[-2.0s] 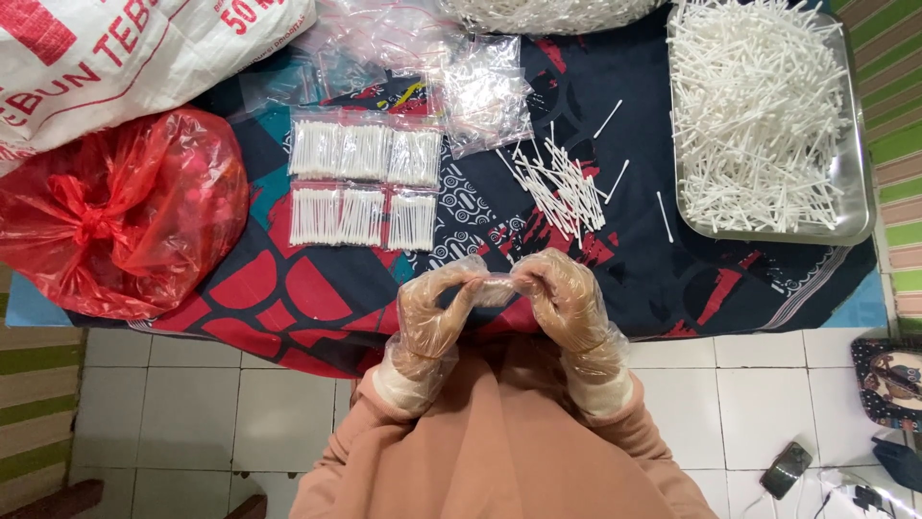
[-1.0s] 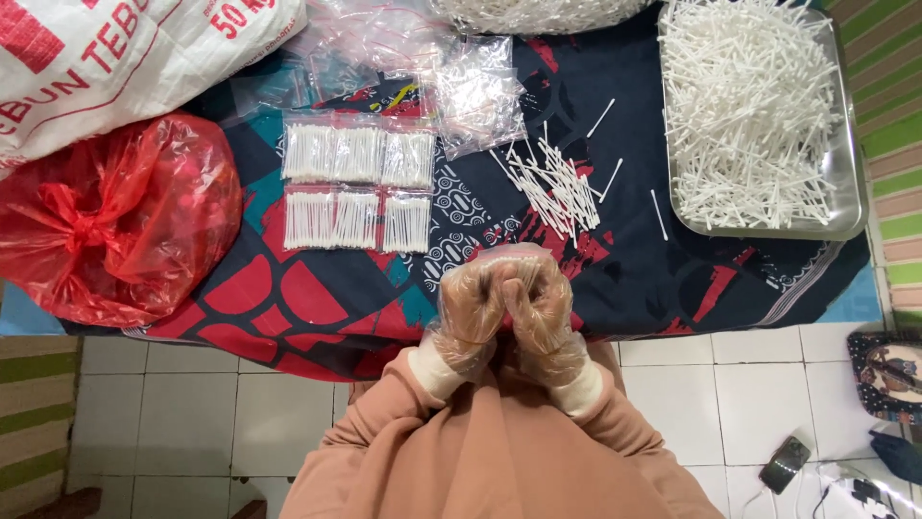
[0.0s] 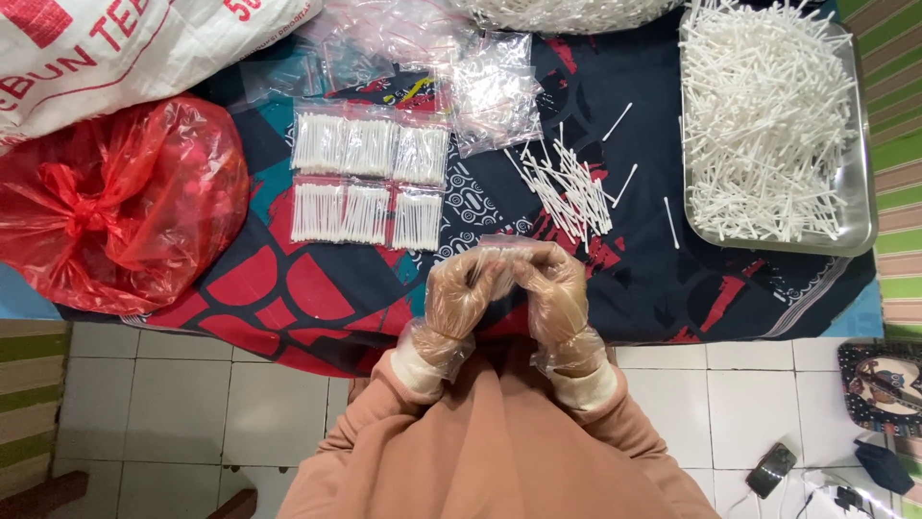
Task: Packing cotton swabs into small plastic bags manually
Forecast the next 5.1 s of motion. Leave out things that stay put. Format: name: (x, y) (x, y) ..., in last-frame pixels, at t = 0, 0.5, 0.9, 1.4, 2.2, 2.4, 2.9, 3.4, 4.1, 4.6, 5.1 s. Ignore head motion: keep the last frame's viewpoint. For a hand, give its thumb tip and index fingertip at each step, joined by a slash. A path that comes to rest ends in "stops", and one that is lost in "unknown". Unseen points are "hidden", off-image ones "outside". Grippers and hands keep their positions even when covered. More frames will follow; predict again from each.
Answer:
small zip bag of cotton swabs: (504, 265) (436, 250) (306, 209) (313, 202) (315, 211) stops
left hand: (514, 259)/(495, 276) (438, 237)/(421, 261) (284, 215)/(281, 222) (293, 207)/(282, 206) (488, 192)/(483, 173) (526, 210)/(517, 173) (536, 204)/(539, 173) (539, 196)/(535, 189) (563, 187)/(562, 178) (554, 196)/(543, 202) (524, 230)/(500, 240)
right hand: (490, 257)/(506, 249) (429, 247)/(434, 238) (299, 204)/(310, 162) (308, 203)/(320, 192) (540, 192)/(556, 172) (579, 205)/(599, 184) (562, 196)/(571, 189) (571, 183)/(574, 178) (602, 172)/(612, 177) (539, 227)/(542, 225) (569, 204)/(573, 198)

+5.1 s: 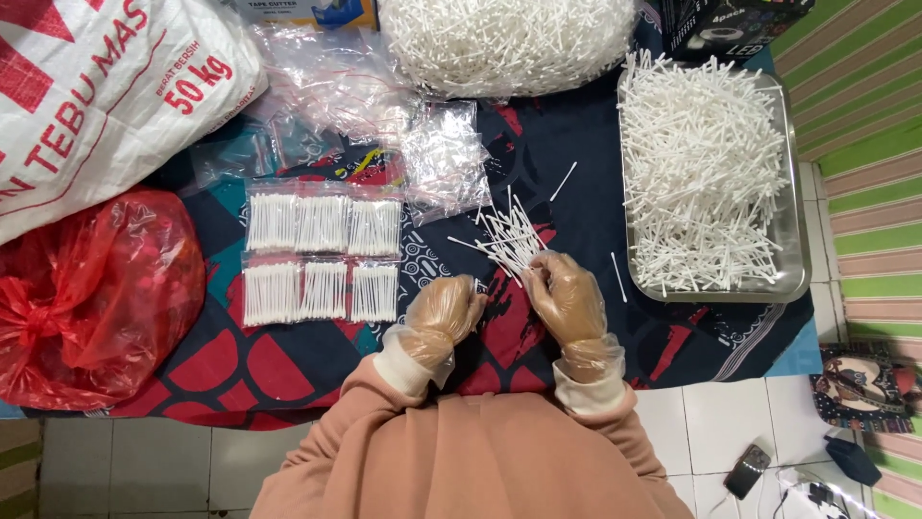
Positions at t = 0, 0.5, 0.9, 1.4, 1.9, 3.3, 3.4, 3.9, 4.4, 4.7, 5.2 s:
left hand: (486, 293)/(463, 302) (499, 275)/(481, 274) (514, 258)/(511, 248) (492, 293)/(467, 300) (477, 301)/(461, 314) (504, 311)/(494, 307) (506, 320)/(496, 313) (481, 268)/(482, 262) (479, 265)/(477, 267) (489, 268)/(480, 271) (501, 308)/(490, 306)
right hand: (526, 275)/(530, 269) (518, 272)/(522, 268) (519, 264)/(518, 261) (525, 269)/(531, 253) (489, 307)/(489, 285) (522, 274)/(522, 277) (517, 276)/(518, 277) (509, 282)/(505, 274) (511, 287)/(512, 279) (510, 288)/(515, 286) (514, 271)/(523, 264)

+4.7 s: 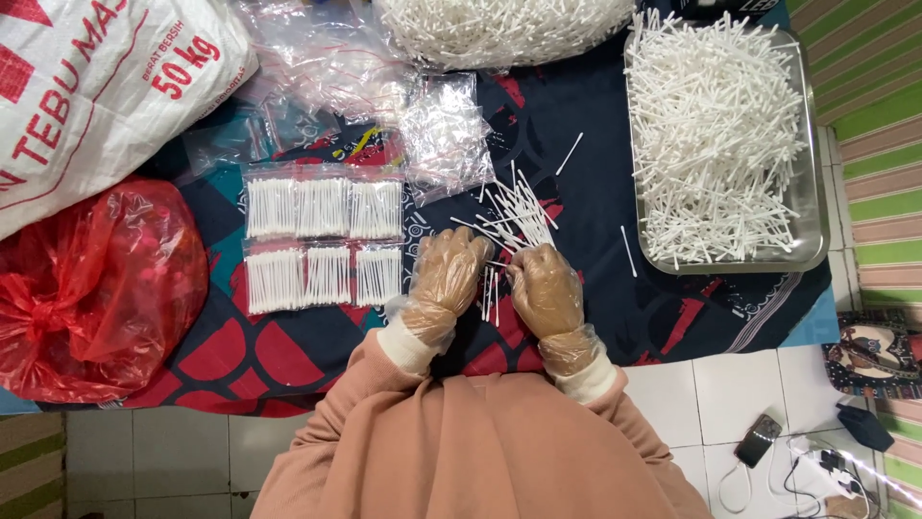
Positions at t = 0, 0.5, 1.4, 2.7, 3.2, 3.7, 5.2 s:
left hand: (488, 252)/(479, 256) (500, 292)/(490, 291) (489, 240)/(488, 242) (486, 297)/(490, 306) (466, 226)/(468, 215) (489, 254)/(478, 251) (499, 259)/(492, 249)
right hand: (510, 272)/(515, 269) (512, 255)/(521, 247) (511, 266)/(512, 261) (496, 282)/(491, 280) (504, 250)/(503, 240) (498, 265)/(488, 259) (523, 257)/(527, 262)

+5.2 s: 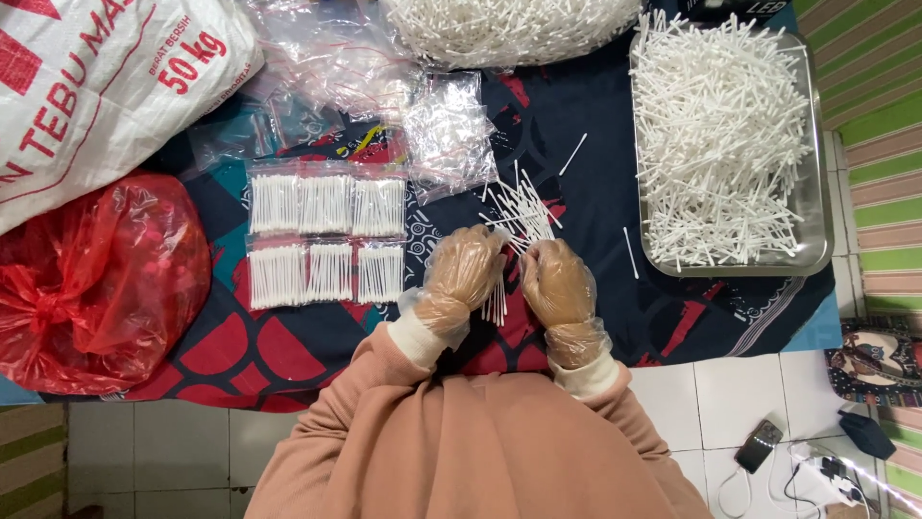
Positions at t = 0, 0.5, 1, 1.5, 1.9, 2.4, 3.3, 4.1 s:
left hand: (503, 259)/(496, 249) (507, 256)/(496, 252) (492, 289)/(481, 280) (513, 251)/(507, 259) (516, 244)/(506, 251) (481, 289)/(475, 285) (505, 242)/(500, 239) (494, 254)/(487, 241)
right hand: (527, 258)/(531, 264) (531, 261)/(532, 259) (503, 286)/(503, 282) (534, 280)/(535, 279) (546, 254)/(544, 258) (486, 271)/(482, 270) (523, 261)/(526, 249) (519, 265)/(520, 261)

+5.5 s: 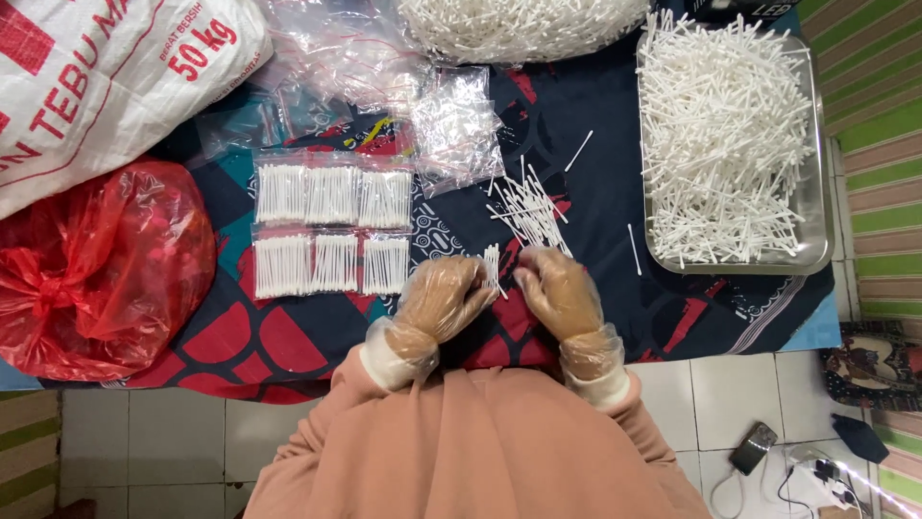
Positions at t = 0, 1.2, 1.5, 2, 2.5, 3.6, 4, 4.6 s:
left hand: (492, 294)/(479, 281) (498, 269)/(490, 271) (476, 282)/(465, 283) (478, 277)/(470, 280) (485, 229)/(487, 217) (501, 243)/(488, 234) (499, 210)/(492, 214) (509, 253)/(501, 247)
right hand: (522, 279)/(520, 261) (522, 266)/(518, 258) (510, 281)/(510, 267) (504, 281)/(505, 270) (512, 245)/(519, 244) (522, 233)/(517, 225) (530, 227)/(528, 220) (525, 234)/(532, 226)

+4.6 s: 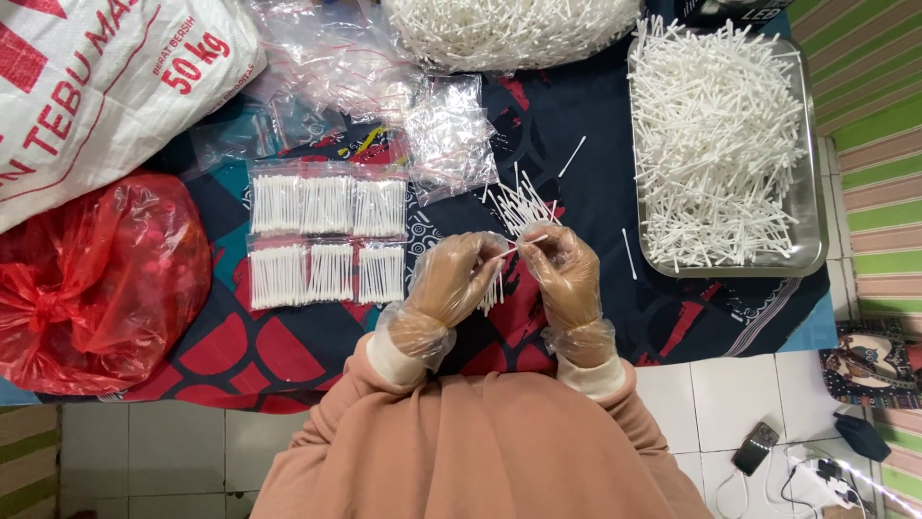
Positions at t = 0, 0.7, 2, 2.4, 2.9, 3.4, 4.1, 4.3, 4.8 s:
left hand: (503, 264)/(495, 258) (477, 266)/(474, 260) (482, 278)/(471, 275) (494, 249)/(486, 240) (519, 212)/(510, 225) (510, 213)/(503, 217) (490, 296)/(480, 296) (482, 268)/(477, 266) (511, 220)/(508, 221)
right hand: (519, 245)/(526, 237) (497, 277)/(500, 265) (502, 288)/(499, 295) (524, 266)/(526, 259) (529, 241)/(530, 237) (549, 234)/(549, 232) (501, 270)/(501, 262) (517, 255)/(519, 250) (532, 243)/(537, 238)

